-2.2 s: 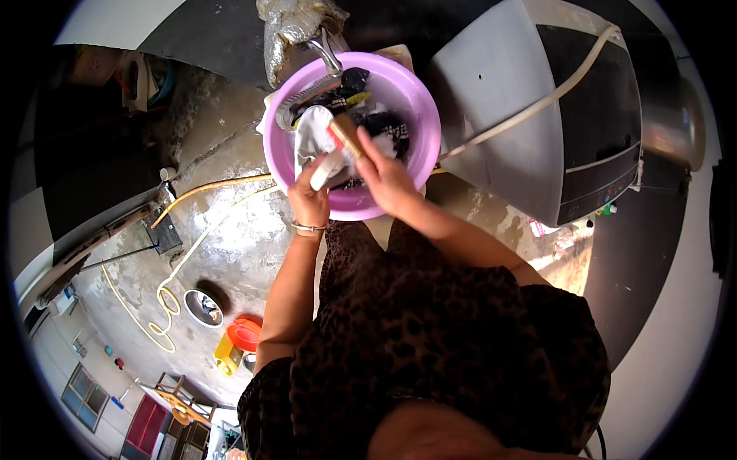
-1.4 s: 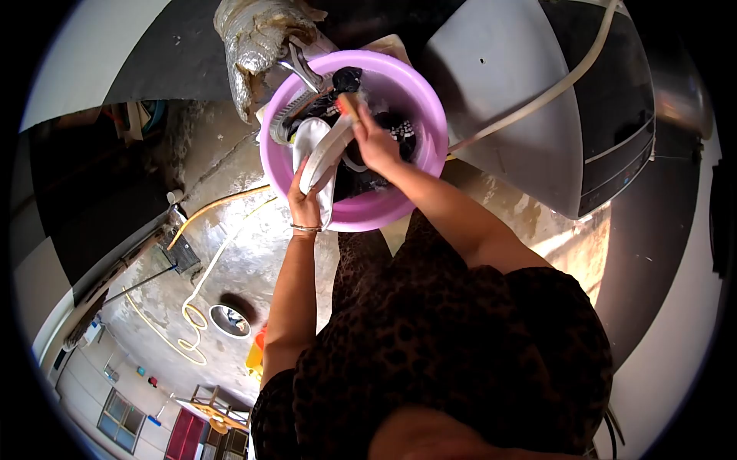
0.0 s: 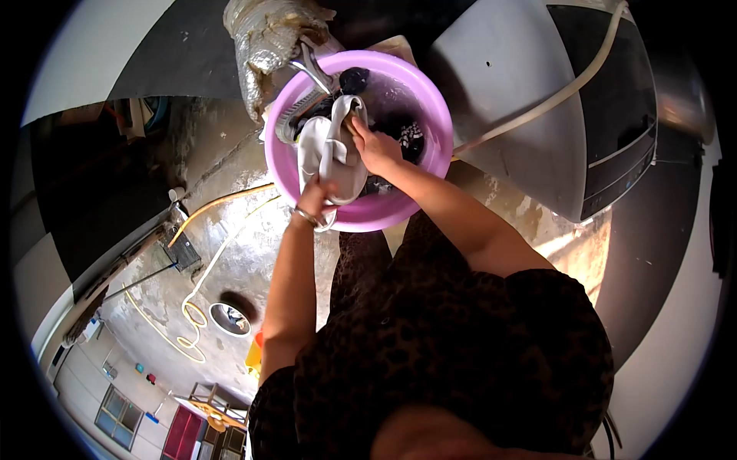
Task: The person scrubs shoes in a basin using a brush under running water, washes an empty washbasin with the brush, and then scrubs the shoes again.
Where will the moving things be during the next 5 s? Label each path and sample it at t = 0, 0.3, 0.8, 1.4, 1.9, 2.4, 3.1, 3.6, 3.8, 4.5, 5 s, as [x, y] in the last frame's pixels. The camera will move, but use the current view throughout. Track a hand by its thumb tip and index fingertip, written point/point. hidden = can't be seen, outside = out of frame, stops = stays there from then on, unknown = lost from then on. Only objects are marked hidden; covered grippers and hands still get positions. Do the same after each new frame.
wooden scrub brush: [352, 124] [331, 144] [350, 107] [380, 105] [345, 140] [386, 93] [355, 148] [345, 115] [360, 118] [395, 176] [428, 178]
white slip-on shoe: [344, 149] [349, 143] [356, 161] [356, 150] [356, 146] [357, 147] [355, 142] [348, 165] [363, 154] [375, 164] [383, 158]
left hand: [331, 180]/[331, 168] [331, 158]/[322, 164] [338, 170]/[334, 178] [339, 159]/[332, 169] [337, 153]/[331, 170] [340, 156]/[333, 170] [336, 152]/[331, 167] [331, 151]/[321, 158] [326, 140]/[311, 127] [348, 157]/[346, 153] [340, 165]/[334, 157]
right hand: [357, 139]/[358, 122] [347, 165]/[344, 142] [359, 125]/[360, 106] [382, 116]/[386, 98] [360, 145]/[357, 125] [388, 103]/[394, 90] [368, 161]/[361, 142] [365, 130]/[360, 103] [383, 131]/[379, 113] [411, 194]/[410, 150] [393, 155]/[407, 144]

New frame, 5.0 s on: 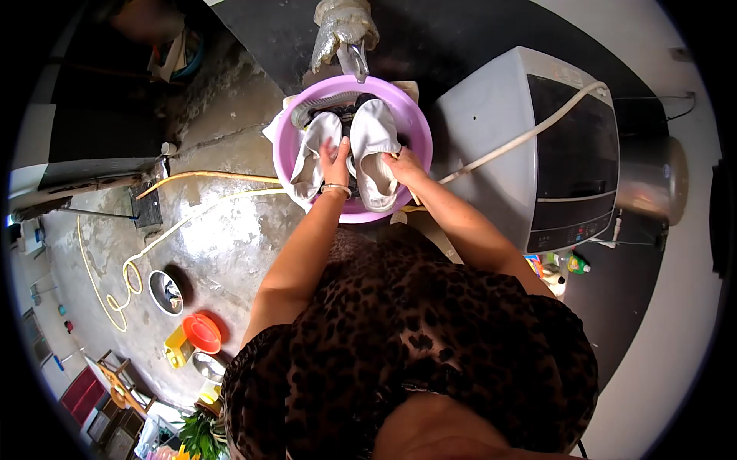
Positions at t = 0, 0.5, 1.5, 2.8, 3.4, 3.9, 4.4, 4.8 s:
wooden scrub brush: [403, 184] [383, 153] hidden [364, 156] [376, 147] [383, 141] [380, 138] [369, 145]
white slip-on shoe: [374, 153] [355, 148] [359, 146] [343, 151] [350, 155] [351, 148] [358, 155] [363, 153]
left hand: [343, 140]/[338, 139] [326, 133]/[359, 128] [336, 129]/[351, 125] [317, 138]/[345, 134] [327, 155]/[342, 154] [318, 151]/[330, 147] [363, 137]/[347, 129] [357, 147]/[341, 150]
right hand: [382, 155]/[394, 154] [402, 172]/[401, 147] [367, 142]/[367, 134] [367, 166]/[363, 151] [371, 158]/[370, 152] [389, 150]/[388, 145] [388, 160]/[393, 151] [376, 160]/[379, 153]

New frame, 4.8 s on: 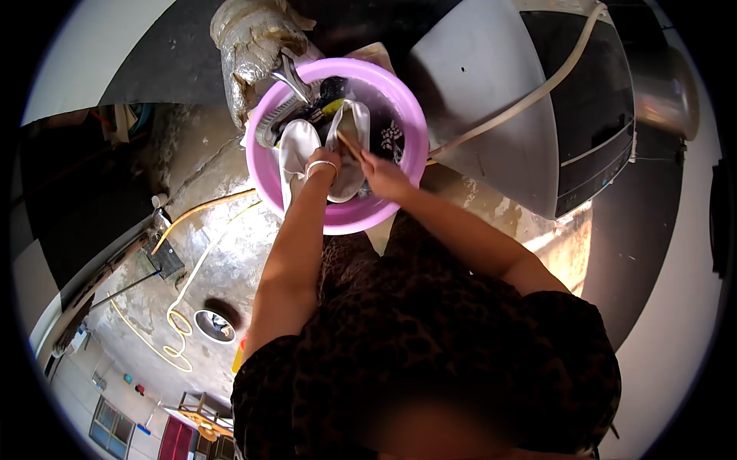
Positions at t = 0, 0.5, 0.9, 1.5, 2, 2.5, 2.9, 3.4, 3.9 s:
wooden scrub brush: [351, 147] [362, 110] [362, 106] [364, 119] [346, 125] [368, 114] [364, 112] [359, 106] [338, 137]
white slip-on shoe: [348, 151] [349, 139] [353, 133] [354, 131] [350, 132] [355, 134] [353, 134] [352, 133] [354, 148]
left hand: [339, 148]/[323, 155] [343, 137]/[325, 140] [349, 131]/[330, 130] [347, 123]/[328, 126] [341, 127]/[331, 126] [342, 126]/[333, 124] [337, 125]/[332, 121] [347, 132]/[332, 118] [340, 154]/[332, 143]
right hand: [365, 163]/[365, 150] [363, 122]/[373, 104] [363, 118]/[371, 101] [370, 138]/[373, 119] [357, 133]/[356, 121] [368, 117]/[369, 110] [366, 116]/[365, 105] [366, 116]/[366, 105] [353, 155]/[346, 137]

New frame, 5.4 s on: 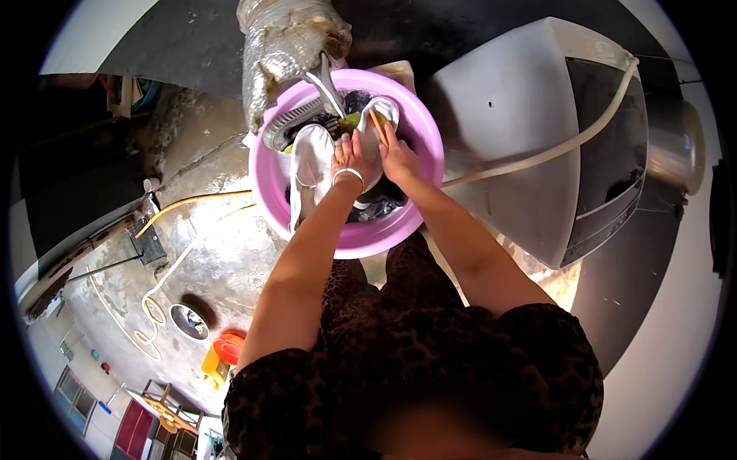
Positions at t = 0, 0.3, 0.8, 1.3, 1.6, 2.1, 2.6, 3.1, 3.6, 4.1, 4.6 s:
wooden scrub brush: [380, 128] [376, 130] [371, 152] [368, 161] [369, 141] [368, 133] [376, 131] [374, 132] [406, 139] stops
white slip-on shoe: [371, 145] [368, 146] [370, 145] [369, 147] [361, 152] stops
left hand: [373, 160]/[352, 131] [370, 156]/[355, 131] [366, 152]/[355, 131] [349, 159]/[346, 139] [333, 153]/[331, 134] [308, 142]/[327, 134] [357, 176]/[338, 158] [355, 197]/[343, 180] [282, 329]/[267, 325] [245, 375]/[241, 372] [245, 399]/[245, 398]
right hand: [382, 147]/[390, 126] [381, 150]/[388, 127] [377, 166]/[379, 147] [375, 171]/[374, 155] [377, 152]/[381, 134] [372, 159]/[373, 137] [379, 142]/[383, 124] [374, 154]/[371, 133] [404, 171]/[413, 151] [311, 268]/[317, 252] [179, 322]/[170, 315]

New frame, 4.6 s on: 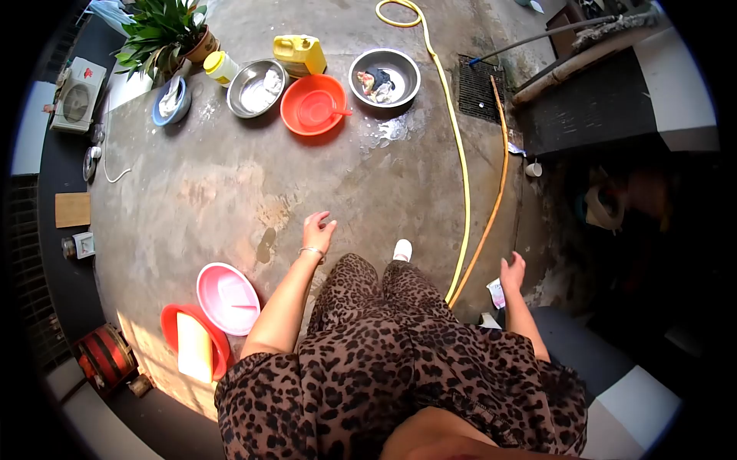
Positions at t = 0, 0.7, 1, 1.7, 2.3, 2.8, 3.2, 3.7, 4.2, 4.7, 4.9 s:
orange plastic washbasin: [313, 106] [313, 106] [313, 106] [310, 114] [278, 154] [233, 189] [277, 275] [409, 372] [469, 389] [502, 399] [501, 407]
red plastic water ladle: [317, 109] [317, 109] [317, 109] [307, 103] [259, 99] [259, 99] [259, 99] hidden hidden hidden hidden
left hand: [333, 223]/[326, 212] [269, 154]/[268, 156] [286, 147]/[284, 152] [299, 134]/[300, 140] [275, 183]/[278, 186] [237, 224]/[242, 226] [314, 286]/[317, 285] [439, 350]/[437, 349] [488, 374]/[487, 371] [515, 386]/[513, 383] [518, 394]/[514, 391]
right hand: [504, 261]/[514, 253] [352, 118]/[357, 114] [342, 112]/[347, 106] [320, 112]/[322, 114] [271, 93]/[279, 94] [301, 114]/[312, 115] [249, 106]/[256, 105] [249, 246]/[251, 240] [300, 390]/[298, 384] outside outside/[526, 458]

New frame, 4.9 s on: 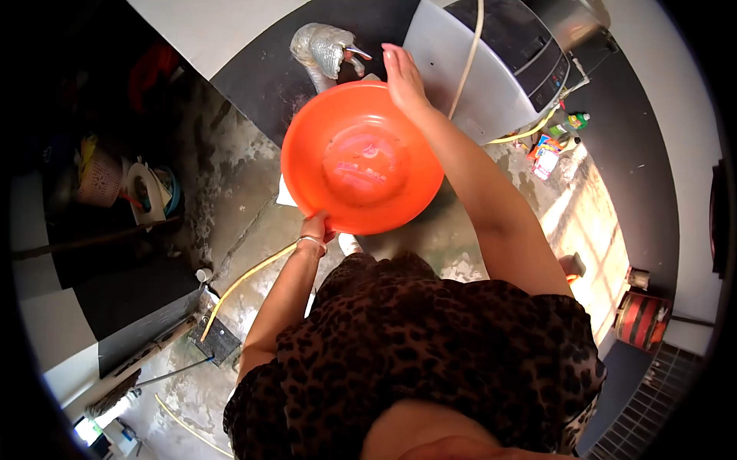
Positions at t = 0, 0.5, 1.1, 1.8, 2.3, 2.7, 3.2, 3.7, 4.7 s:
wooden scrub brush: hidden hidden hidden hidden hidden hidden hidden [407, 116] [324, 213]
orange plastic washbasin: [363, 158] [369, 123] [384, 108] [392, 105] [388, 109] [378, 116] [369, 130] [319, 177] [302, 201]
left hand: [327, 208]/[329, 210] [340, 173]/[343, 177] [367, 167]/[367, 169] [367, 167]/[368, 166] [365, 168]/[367, 168] [355, 173]/[355, 174] [351, 184]/[351, 186] [331, 229]/[328, 227] [313, 256]/[317, 255]
right hand: [389, 54]/[387, 48] [361, 12]/[344, 22] [348, 140]/[340, 119] [347, 120]/[350, 99] [355, 143]/[344, 124] [369, 153]/[368, 155] [353, 77]/[361, 67] [403, 105]/[404, 98] [348, 206]/[326, 203]

